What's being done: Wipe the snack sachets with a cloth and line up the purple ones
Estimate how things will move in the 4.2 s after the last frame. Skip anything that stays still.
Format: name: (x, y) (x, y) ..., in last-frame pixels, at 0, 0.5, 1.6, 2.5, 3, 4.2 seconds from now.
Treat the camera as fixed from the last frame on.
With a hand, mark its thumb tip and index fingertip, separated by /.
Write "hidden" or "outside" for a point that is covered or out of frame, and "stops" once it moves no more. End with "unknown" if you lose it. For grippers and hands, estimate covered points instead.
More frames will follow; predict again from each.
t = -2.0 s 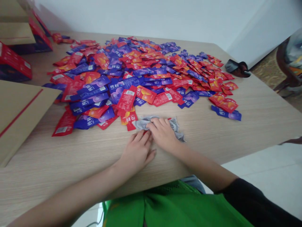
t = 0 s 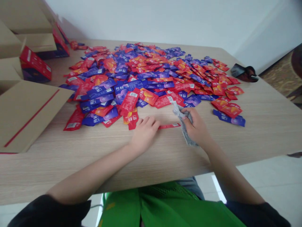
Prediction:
grey cloth: (185, 124) (159, 129) (183, 119) (170, 94) stops
red snack sachet: (169, 126) (149, 138) (163, 134) (160, 61) hidden hidden
red snack sachet: hidden hidden hidden hidden (187, 92) (164, 108)
left hand: (158, 131)/(159, 126) (150, 149)/(154, 143) (159, 130)/(155, 128) (155, 62)/(156, 57) (165, 71)/(167, 71) (169, 113)/(158, 124)
right hand: (185, 117)/(182, 112) (155, 131)/(151, 129) (182, 123)/(179, 116) (165, 68)/(167, 55) (190, 90)/(189, 90) (166, 123)/(165, 121)

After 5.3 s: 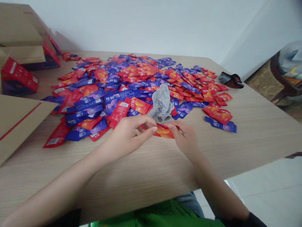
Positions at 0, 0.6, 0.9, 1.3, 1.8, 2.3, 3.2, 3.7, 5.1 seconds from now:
grey cloth: (161, 105) (161, 105) (161, 105) (161, 105) (161, 105) (161, 105) (161, 105) (161, 105) (152, 131)
red snack sachet: (160, 131) (160, 140) (161, 142) (160, 138) (161, 139) (163, 147) (153, 149) (153, 157) hidden
left hand: (158, 129)/(158, 134) (159, 135)/(160, 142) (157, 134)/(155, 142) (155, 131)/(157, 135) (153, 138)/(156, 141) (155, 146)/(152, 150) (148, 140)/(145, 145) (147, 161)/(152, 150) (147, 166)/(147, 155)
right hand: (168, 125)/(163, 128) (166, 129)/(161, 133) (165, 128)/(163, 133) (163, 133)/(163, 135) (162, 134)/(163, 136) (165, 134)/(165, 137) (159, 136)/(161, 139) (157, 151)/(151, 143) (143, 151)/(142, 139)

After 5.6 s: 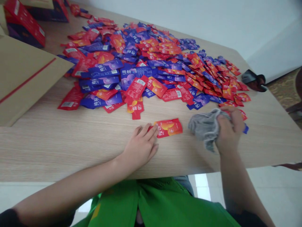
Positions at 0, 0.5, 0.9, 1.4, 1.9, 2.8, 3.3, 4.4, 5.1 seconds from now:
grey cloth: (208, 127) (200, 125) (165, 123) (191, 122) (191, 127) (197, 132) (196, 125) (184, 113) (193, 121)
red snack sachet: (166, 129) (167, 128) (150, 129) (168, 129) (166, 126) (170, 122) (164, 118) stops
left hand: (157, 145)/(159, 131) (158, 145)/(159, 131) (157, 144)/(158, 132) (157, 143)/(159, 131) (157, 142)/(160, 131) (166, 127)/(163, 117) (159, 138)/(162, 127) (155, 134)/(156, 120) (158, 121)/(158, 113)
right hand: (217, 114)/(214, 109) (194, 131)/(193, 121) (161, 127)/(158, 125) (186, 123)/(185, 121) (179, 129)/(180, 126) (199, 120)/(202, 123) (195, 128)/(198, 118) (180, 116)/(179, 110) (182, 120)/(179, 112)

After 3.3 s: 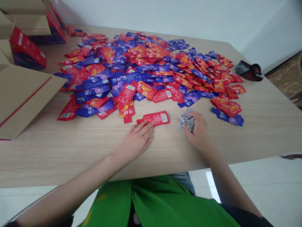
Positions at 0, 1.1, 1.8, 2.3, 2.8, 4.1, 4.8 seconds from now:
grey cloth: (187, 122) (176, 112) (185, 119) (181, 121) stops
red snack sachet: (155, 119) (154, 118) (156, 118) (155, 80) (158, 50) hidden hidden
purple snack sachet: (228, 117) (228, 117) (228, 117) (228, 117) (228, 117) (210, 110) (151, 123)
left hand: (151, 138)/(154, 127) (146, 135)/(148, 122) (148, 123)/(149, 114) (150, 84)/(154, 82) (157, 53)/(158, 49) (201, 108)/(206, 97) (136, 122)/(137, 119)
right hand: (185, 125)/(187, 116) (170, 116)/(169, 110) (171, 119)/(169, 111) (163, 83)/(158, 80) unknown

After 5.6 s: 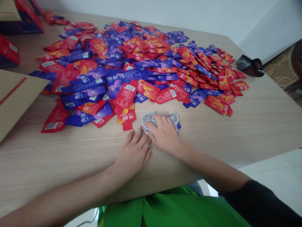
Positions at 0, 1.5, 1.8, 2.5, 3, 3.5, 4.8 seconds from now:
grey cloth: (159, 122) (170, 124) (186, 120) (194, 126) (161, 113) (191, 115) (212, 122)
purple snack sachet: (177, 126) (166, 125) (163, 122) (171, 120) (151, 126) (166, 123) (188, 116)
left hand: (150, 148)/(153, 136) (149, 145)/(157, 134) (158, 138)/(157, 134) (162, 127)/(166, 122) (153, 143)/(154, 132) (151, 142)/(152, 136) (169, 127)/(174, 114)
right hand: (151, 130)/(149, 123) (167, 133)/(159, 130) (183, 123)/(177, 120) (190, 119)/(188, 113) (160, 122)/(155, 113) (185, 118)/(182, 112) (207, 117)/(203, 111)

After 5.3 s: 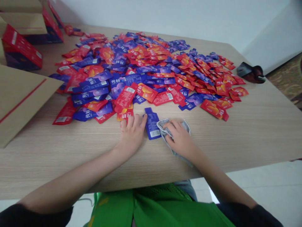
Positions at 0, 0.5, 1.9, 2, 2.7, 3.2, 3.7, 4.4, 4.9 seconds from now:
grey cloth: (174, 131) (174, 128) (189, 126) stops
purple snack sachet: (152, 124) (158, 128) (160, 48) (158, 53) hidden hidden hidden hidden hidden
red snack sachet: (214, 110) (214, 110) (214, 110) (214, 110) (220, 101) (153, 122) (152, 130) (152, 128) (153, 131)
left hand: (143, 127)/(147, 116) (155, 138)/(153, 122) (158, 46)/(157, 49) (156, 48)/(155, 51) (167, 71)/(165, 76) (142, 97)/(140, 105) (147, 125)/(146, 117) (145, 116)/(149, 113) (148, 116)/(143, 124)
right hand: (167, 136)/(161, 130) (173, 125)/(166, 117) (180, 51)/(179, 47) (188, 59)/(186, 55) (215, 110)/(211, 105) (160, 124)/(154, 128) (153, 137)/(153, 123) (155, 133)/(152, 125) (156, 134)/(152, 125)

